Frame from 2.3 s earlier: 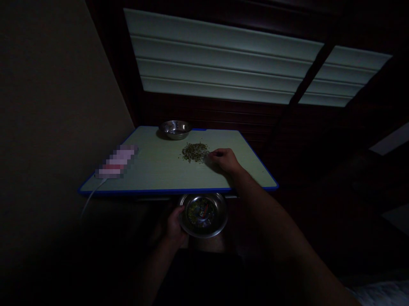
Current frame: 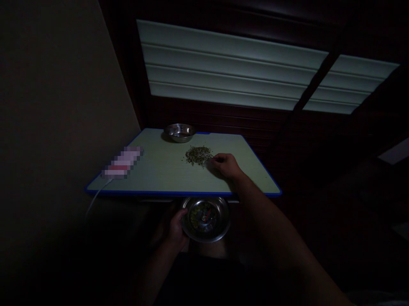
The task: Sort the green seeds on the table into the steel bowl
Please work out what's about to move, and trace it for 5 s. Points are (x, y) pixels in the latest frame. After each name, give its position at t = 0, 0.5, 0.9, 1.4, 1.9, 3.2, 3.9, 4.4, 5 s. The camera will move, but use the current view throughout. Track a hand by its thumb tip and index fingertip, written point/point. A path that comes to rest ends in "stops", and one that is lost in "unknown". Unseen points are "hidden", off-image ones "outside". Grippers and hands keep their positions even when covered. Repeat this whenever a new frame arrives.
small clear plastic scraper: (209, 162) (209, 162) (208, 162) (208, 164) (202, 173) (208, 169) (219, 165) (231, 161) (239, 158)
right hand: (210, 162)/(211, 163) (211, 163)/(210, 163) (210, 163)/(210, 163) (209, 166)/(209, 165) (205, 176)/(205, 173) (211, 169)/(212, 172) (221, 165)/(223, 167) (234, 161)/(238, 163) (244, 157)/(243, 160)

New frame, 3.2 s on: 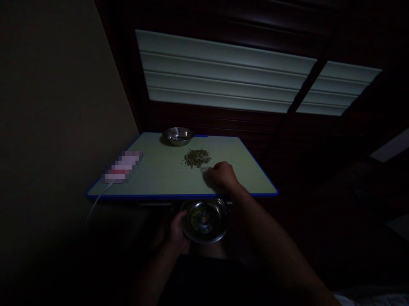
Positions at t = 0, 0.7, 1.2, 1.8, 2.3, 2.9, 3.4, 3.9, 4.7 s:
small clear plastic scraper: (206, 171) (217, 167) (229, 163) (237, 159) (221, 164) (219, 161) (232, 160) (228, 159) (223, 156)
right hand: (209, 171)/(210, 174) (219, 167)/(221, 169) (231, 162)/(236, 164) (241, 159)/(241, 162) (223, 164)/(224, 166) (220, 160)/(224, 163) (233, 160)/(237, 164) (229, 158)/(231, 161) (229, 158)/(230, 155)

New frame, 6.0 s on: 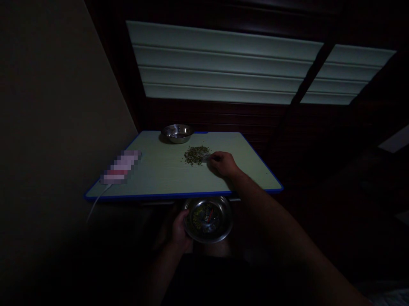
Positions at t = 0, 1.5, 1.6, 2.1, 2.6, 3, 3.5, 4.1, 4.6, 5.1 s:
small clear plastic scraper: (206, 158) (208, 159) (208, 159) (208, 161) (208, 160) (217, 161) (211, 163) (207, 162) stops
right hand: (211, 161)/(208, 161) (212, 162)/(210, 162) (212, 162)/(210, 162) (212, 162)/(211, 164) (212, 160)/(212, 163) (221, 160)/(220, 162) (214, 164)/(214, 166) (212, 162)/(212, 165) stops

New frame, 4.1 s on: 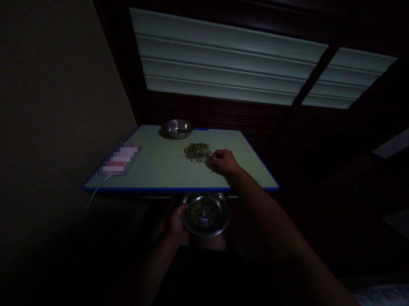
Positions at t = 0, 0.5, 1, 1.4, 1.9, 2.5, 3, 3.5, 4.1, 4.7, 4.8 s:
small clear plastic scraper: (206, 159) (208, 157) (208, 157) (207, 158) (207, 158) (206, 159) (200, 164) (208, 155) (207, 157) stops

